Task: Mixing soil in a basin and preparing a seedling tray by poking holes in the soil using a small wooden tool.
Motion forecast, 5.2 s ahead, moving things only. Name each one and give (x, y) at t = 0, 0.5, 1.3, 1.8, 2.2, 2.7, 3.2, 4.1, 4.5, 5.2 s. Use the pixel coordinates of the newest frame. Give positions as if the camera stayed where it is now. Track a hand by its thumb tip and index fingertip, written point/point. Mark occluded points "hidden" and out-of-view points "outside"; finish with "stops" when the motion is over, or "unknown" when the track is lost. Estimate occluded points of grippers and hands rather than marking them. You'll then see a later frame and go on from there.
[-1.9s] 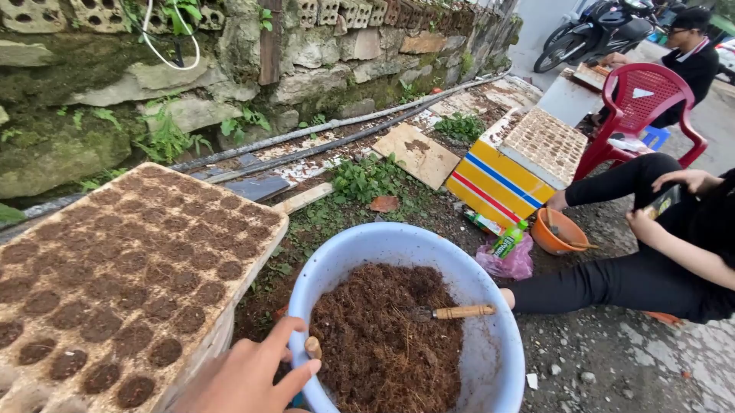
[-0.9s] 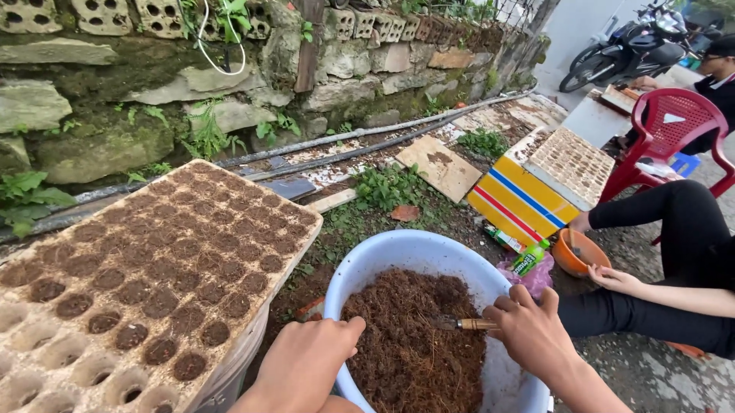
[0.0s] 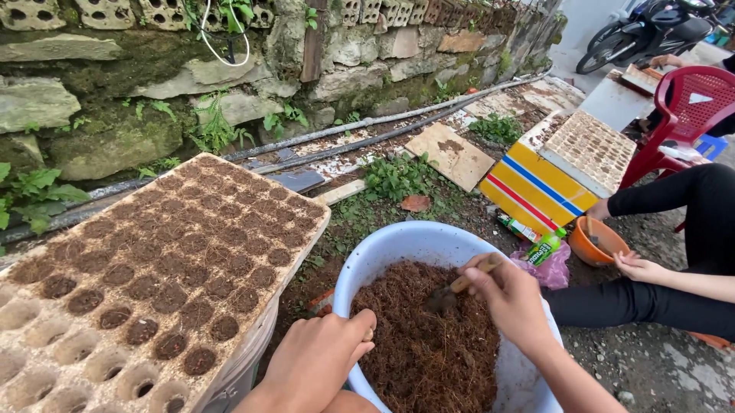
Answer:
small trowel with wooden handle: (459, 285) (457, 297) (485, 292) (466, 319) (435, 325) (428, 304) (402, 308) (399, 273) (397, 266) (399, 301)
left hand: (368, 348)/(360, 343) (367, 348)/(362, 343) (357, 356)/(350, 355) (357, 353)/(351, 355) (357, 349)/(352, 350) stops
right hand: (465, 279)/(460, 277) (470, 291)/(462, 295) (497, 290)/(489, 297) (484, 303)/(477, 310) (451, 328)/(441, 333) (433, 312)/(424, 315) (399, 311)/(391, 313) (396, 277)/(391, 279) (404, 260)/(400, 265) (412, 286)/(405, 291)

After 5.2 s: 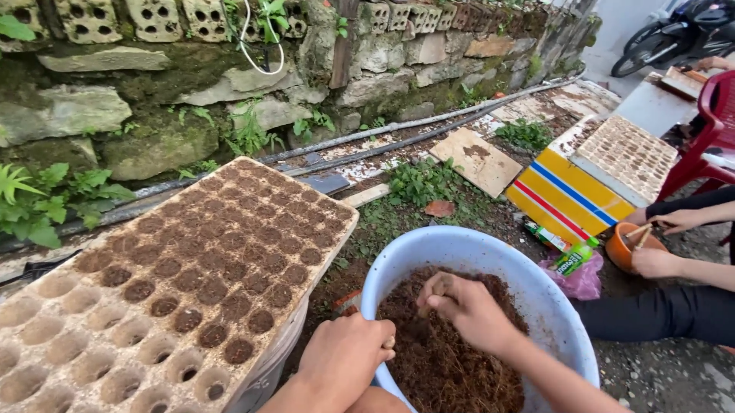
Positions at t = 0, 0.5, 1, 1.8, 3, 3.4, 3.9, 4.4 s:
small trowel with wooden handle: (425, 312) (426, 362) (448, 363) (431, 354) (464, 403) (463, 333) (466, 328) (473, 311)
left hand: (385, 357)/(378, 359) (381, 358)/(376, 358) (380, 361)/(376, 359) (380, 362)/(379, 359) (380, 354)/(380, 351) (381, 353)/(376, 352) (386, 348)/(384, 345) (388, 347)/(384, 345)
right hand: (438, 298)/(431, 303) (428, 361)/(435, 362) (437, 381)/(438, 379) (430, 360)/(419, 354) (462, 395)/(472, 399) (479, 338)/(470, 335) (467, 321)/(458, 323) (481, 314)/(478, 318)

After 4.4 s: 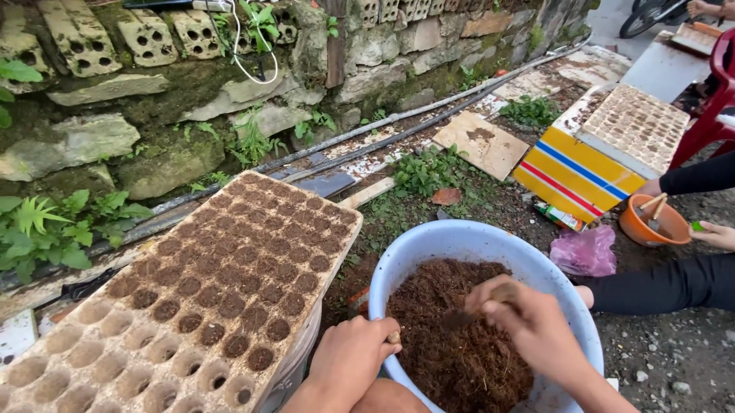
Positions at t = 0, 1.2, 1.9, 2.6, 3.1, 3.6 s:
small trowel with wooden handle: (477, 309) (444, 349) (465, 352) (485, 277) (515, 331) (534, 309)
left hand: (393, 353)/(390, 351) (386, 352)/(378, 358) (381, 356)/(375, 357) (384, 356)/(381, 351) (389, 351)/(386, 347) (391, 352)/(387, 346)
right hand: (485, 311)/(482, 316) (447, 353)/(444, 357) (477, 337)/(472, 334) (498, 256)/(492, 260) (524, 315)/(516, 313) (538, 309)/(525, 311)

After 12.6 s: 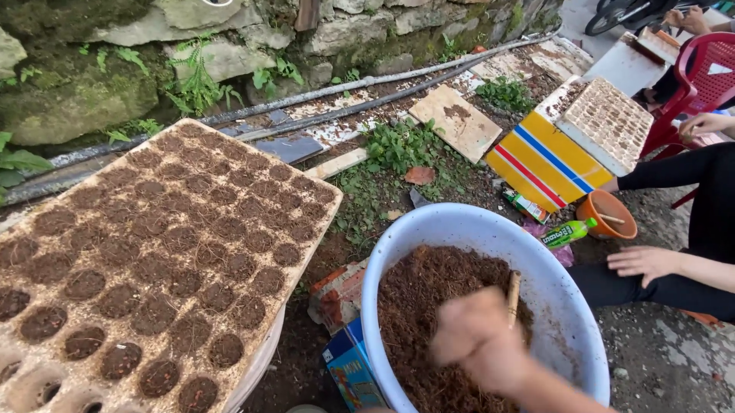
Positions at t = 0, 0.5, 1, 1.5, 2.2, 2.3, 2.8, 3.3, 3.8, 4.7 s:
small hand rake with wooden handle: (450, 342) (439, 320) (419, 314) (449, 309) (423, 335) (431, 312) (411, 304) (403, 318) (392, 306) (409, 321)
right hand: (451, 339)/(460, 360) (453, 278)/(485, 310) (409, 285)/(438, 311) (453, 289)/(459, 315) (409, 301)/(444, 327) (428, 273)/(455, 306) (398, 280)/(426, 319) (395, 295)/(420, 327) (383, 288)/(410, 316) (417, 319)/(440, 354)

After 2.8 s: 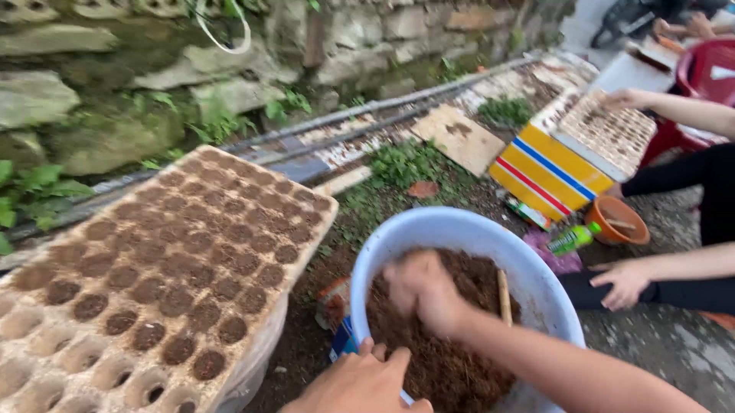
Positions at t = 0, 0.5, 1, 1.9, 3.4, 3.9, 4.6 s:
small hand rake with wooden handle: (402, 293) (396, 307) (387, 297) (403, 311) (429, 267) (430, 268) (426, 233)
left hand: (418, 405)/(389, 376) (417, 407)/(382, 396) (414, 404)/(384, 391) outside/(389, 408) (399, 397)/(390, 384) (399, 397)/(391, 386) (399, 398)/(397, 388)
right hand: (390, 272)/(415, 305) (389, 287)/(410, 314) (379, 282)/(402, 305) (410, 310)/(431, 339) (427, 221)/(439, 254) (424, 222)/(443, 249) (435, 198)/(454, 229)

